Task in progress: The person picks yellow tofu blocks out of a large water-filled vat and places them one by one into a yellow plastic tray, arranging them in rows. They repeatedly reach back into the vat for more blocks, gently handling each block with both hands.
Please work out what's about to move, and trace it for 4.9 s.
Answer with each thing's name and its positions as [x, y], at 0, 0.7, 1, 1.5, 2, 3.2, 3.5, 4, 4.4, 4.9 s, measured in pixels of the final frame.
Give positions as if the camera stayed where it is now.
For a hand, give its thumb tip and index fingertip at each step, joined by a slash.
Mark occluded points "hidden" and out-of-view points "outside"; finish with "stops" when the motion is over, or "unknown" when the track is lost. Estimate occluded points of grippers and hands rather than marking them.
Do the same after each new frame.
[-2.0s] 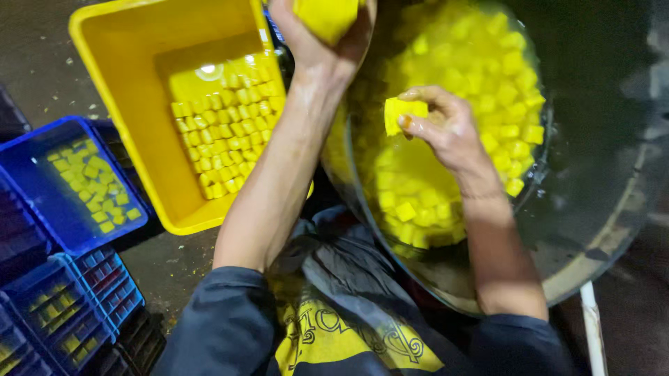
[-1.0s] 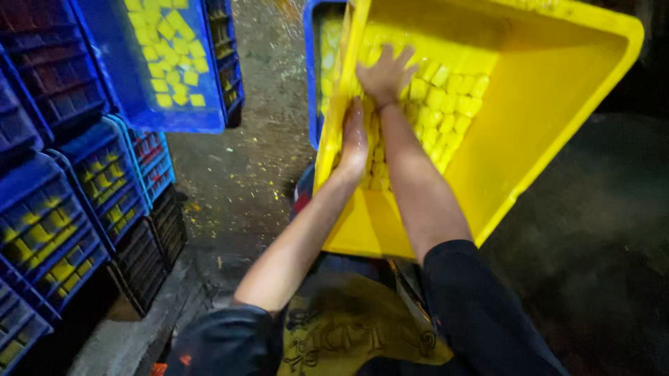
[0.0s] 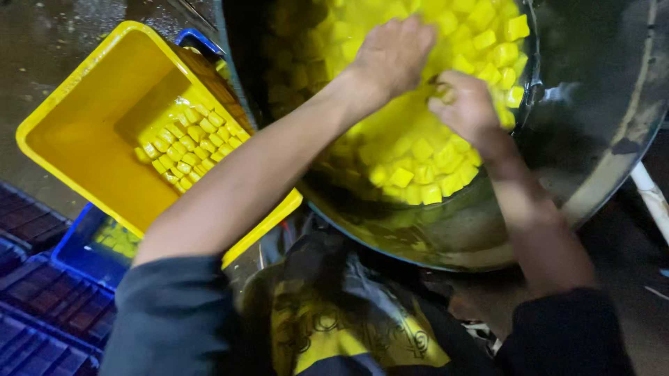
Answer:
stack of yellow tofu blocks: hidden hidden hidden [398, 16] hidden [358, 33] [385, 28] [327, 60] [274, 89] [199, 130]
left hand: [411, 56]/[420, 42] [404, 66]/[396, 55] [408, 45]/[395, 26] [374, 0]/outside outside [347, 10]/outside [370, 1]/outside unknown
right hand: [425, 101]/[427, 80] [406, 13]/[418, 6] outside [412, 14]/[408, 1] [310, 23]/[296, 10] [391, 56]/[390, 46] [393, 28]/[397, 13] outside [313, 71]/[302, 45] [193, 176]/[155, 102]

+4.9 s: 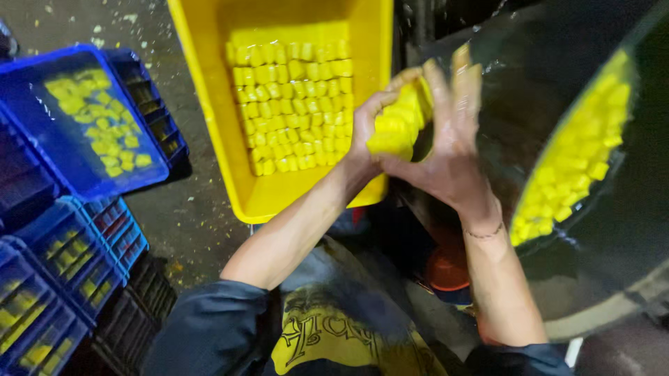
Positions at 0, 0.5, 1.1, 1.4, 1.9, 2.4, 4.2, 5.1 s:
stack of yellow tofu blocks: [400, 117] [306, 21] hidden hidden hidden hidden hidden hidden
stack of yellow tofu blocks: hidden hidden hidden hidden hidden hidden [473, 60] [233, 22]
left hand: [384, 88]/[414, 70] [274, 2]/[282, 7] outside [527, 118]/[544, 88] [410, 165]/[408, 163] [474, 123]/[481, 118] [451, 28]/[481, 20] [229, 90]/[236, 77]
right hand: [384, 158]/[423, 86] [287, 13]/[318, 3] [329, 127]/[328, 107] [524, 240]/[523, 216] [434, 204]/[438, 199] [509, 127]/[520, 116] [536, 192]/[542, 167] [194, 21]/[232, 9]

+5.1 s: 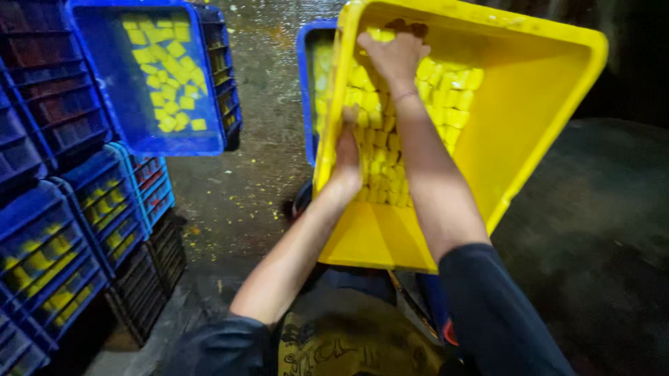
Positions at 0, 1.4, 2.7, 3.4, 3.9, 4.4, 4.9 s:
stack of yellow tofu blocks: hidden hidden [628, 243] [602, 234] [572, 223] [458, 134] [452, 76]
left hand: [351, 117]/[353, 95] [484, 252]/[479, 248] [651, 223]/[658, 226] unknown
right hand: [345, 32]/[383, 25] [487, 270]/[494, 263] [643, 257]/[644, 245] [556, 256]/[561, 246] [573, 341]/[642, 319] [455, 135]/[451, 107] [452, 34]/[498, 15]

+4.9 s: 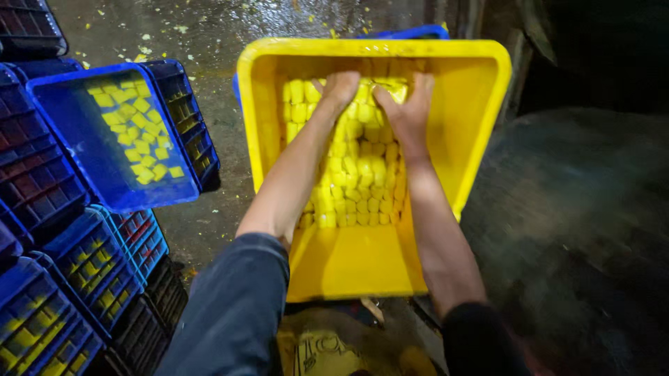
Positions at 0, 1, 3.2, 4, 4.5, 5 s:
stack of yellow tofu blocks: hidden hidden hidden [354, 144] [327, 101] hidden
left hand: [363, 58]/[361, 61] [493, 248]/[491, 240] unknown
right hand: [367, 60]/[409, 33] [512, 276]/[510, 268] [632, 322]/[635, 288] [329, 151]/[328, 116] [294, 82]/[340, 49] [464, 340]/[463, 321]

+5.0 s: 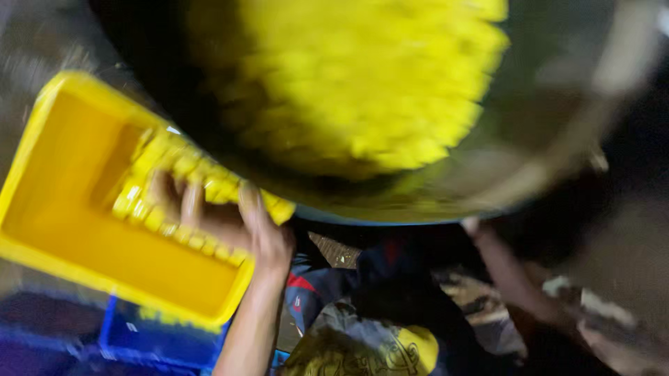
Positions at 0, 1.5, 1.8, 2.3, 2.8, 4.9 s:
round brass-colored bowl: hidden [536, 140] [447, 207] [306, 207] [228, 183] hidden
left hand: [256, 195]/[219, 190] [375, 188]/[349, 171] [389, 214]/[374, 197] [197, 210]/[168, 212] [172, 184]/[133, 180] [332, 20]/[325, 7]
right hand: [469, 174]/[459, 161] [528, 182]/[511, 169] [456, 252]/[442, 238] [351, 232]/[344, 225] [264, 186]/[255, 173] [466, 34]/[468, 1]

